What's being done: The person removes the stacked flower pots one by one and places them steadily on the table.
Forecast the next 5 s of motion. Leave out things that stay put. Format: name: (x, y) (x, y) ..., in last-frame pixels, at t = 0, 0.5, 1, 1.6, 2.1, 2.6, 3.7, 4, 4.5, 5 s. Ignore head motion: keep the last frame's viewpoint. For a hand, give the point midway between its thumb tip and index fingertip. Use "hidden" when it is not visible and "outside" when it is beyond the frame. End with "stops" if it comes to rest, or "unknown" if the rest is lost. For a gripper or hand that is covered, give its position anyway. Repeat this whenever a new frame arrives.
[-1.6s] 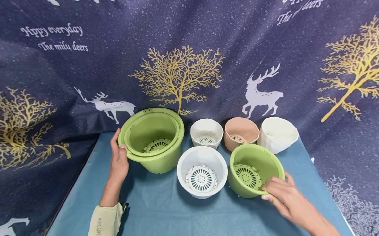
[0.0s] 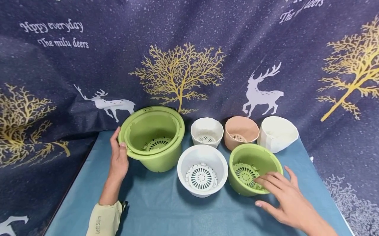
right hand: (254, 192) (255, 188) (254, 181) (247, 173) (233, 165) (221, 161) (193, 155) (187, 152) (173, 151) (165, 151)

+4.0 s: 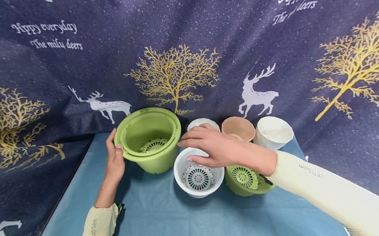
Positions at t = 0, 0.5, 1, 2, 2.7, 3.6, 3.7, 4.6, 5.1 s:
right hand: (183, 153) (169, 152) (161, 153) (154, 157) (150, 153) (150, 153) (150, 153) (150, 155) (153, 157)

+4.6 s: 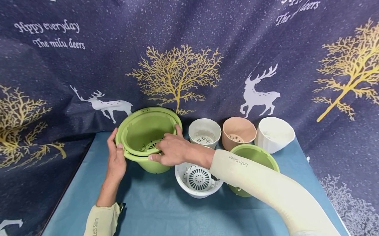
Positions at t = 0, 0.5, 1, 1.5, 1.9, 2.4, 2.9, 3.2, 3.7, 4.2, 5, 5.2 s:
medium green flower pot: (150, 134) (150, 134) (149, 134) (149, 132) (149, 129) (149, 128) (147, 126) (148, 125) (148, 123) (147, 121) (148, 115) (149, 112)
right hand: (152, 155) (155, 157) (155, 155) (155, 154) (155, 149) (156, 148) (157, 144) (158, 143) (160, 140) (161, 139) (165, 133) (168, 131)

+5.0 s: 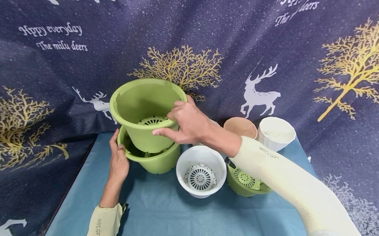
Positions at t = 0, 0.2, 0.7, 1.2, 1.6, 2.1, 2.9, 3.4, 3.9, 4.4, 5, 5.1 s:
medium green flower pot: (149, 115) (150, 112) (159, 107) (170, 106) (181, 106) (196, 104) (223, 108) (247, 110) (267, 116) (289, 121) (308, 129) (311, 130)
right hand: (166, 133) (169, 130) (180, 129) (194, 131) (202, 133) (216, 130) (242, 136) (263, 141) (286, 148) (309, 154) (324, 162) (326, 162)

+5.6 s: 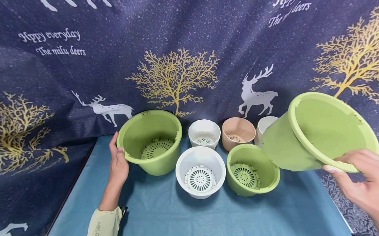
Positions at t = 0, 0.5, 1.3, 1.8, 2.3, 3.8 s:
medium green flower pot: (320, 133) (329, 139) (331, 150) (328, 156) (324, 162) (312, 167)
right hand: (332, 165) (343, 169) (345, 181) (338, 188) (327, 193) (314, 198)

